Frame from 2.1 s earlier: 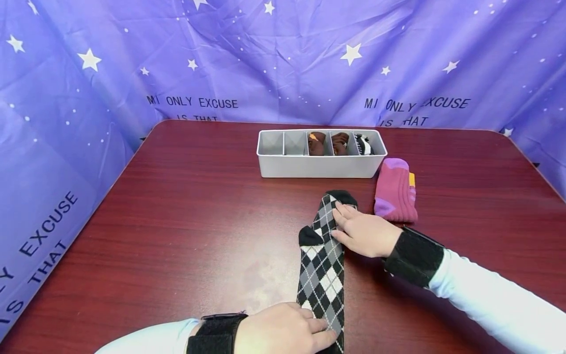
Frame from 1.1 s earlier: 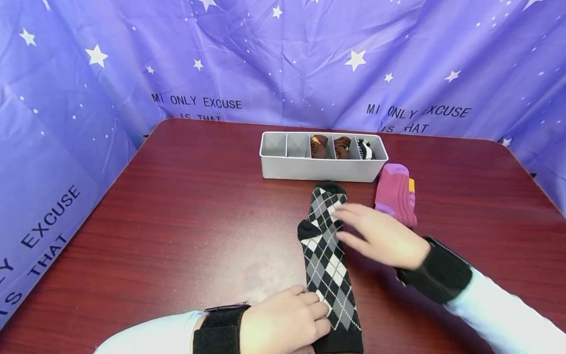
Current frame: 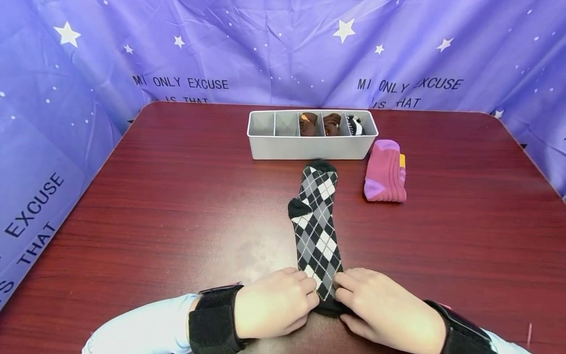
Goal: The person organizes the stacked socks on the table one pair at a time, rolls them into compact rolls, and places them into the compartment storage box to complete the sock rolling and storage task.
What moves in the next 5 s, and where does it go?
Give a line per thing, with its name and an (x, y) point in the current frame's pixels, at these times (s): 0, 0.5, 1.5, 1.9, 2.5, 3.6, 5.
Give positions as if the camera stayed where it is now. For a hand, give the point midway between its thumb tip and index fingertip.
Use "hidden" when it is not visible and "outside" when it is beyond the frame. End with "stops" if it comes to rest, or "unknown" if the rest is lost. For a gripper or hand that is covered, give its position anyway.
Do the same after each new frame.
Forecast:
left hand: (316, 307) (318, 284) (315, 288) (314, 294) (316, 272) (313, 287) (314, 267)
right hand: (352, 314) (350, 286) (352, 295) (346, 293) (350, 277) (340, 292) (337, 272)

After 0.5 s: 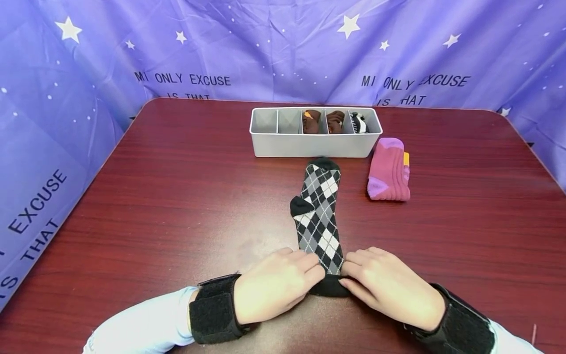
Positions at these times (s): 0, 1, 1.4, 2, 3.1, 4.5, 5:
black argyle socks: (317, 226) (318, 227) (319, 231) (321, 228) (320, 238) (321, 229) (322, 228)
left hand: (321, 283) (317, 287) (316, 294) (318, 272) (315, 286) (316, 267) (314, 272)
right hand: (352, 286) (354, 295) (349, 293) (353, 277) (342, 292) (340, 272) (343, 277)

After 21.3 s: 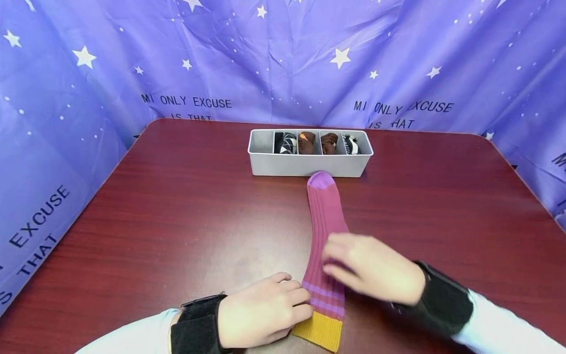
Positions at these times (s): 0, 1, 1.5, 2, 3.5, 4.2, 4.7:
pink and purple socks: (326, 256) (330, 252) (326, 254) (325, 250) (322, 247) (319, 253) (317, 249)
left hand: (306, 320) (318, 328) (320, 324) (322, 315) (316, 294) (315, 309) (318, 293)
right hand: (332, 269) outside (348, 343) (348, 318) (345, 302) (345, 324) (340, 298)

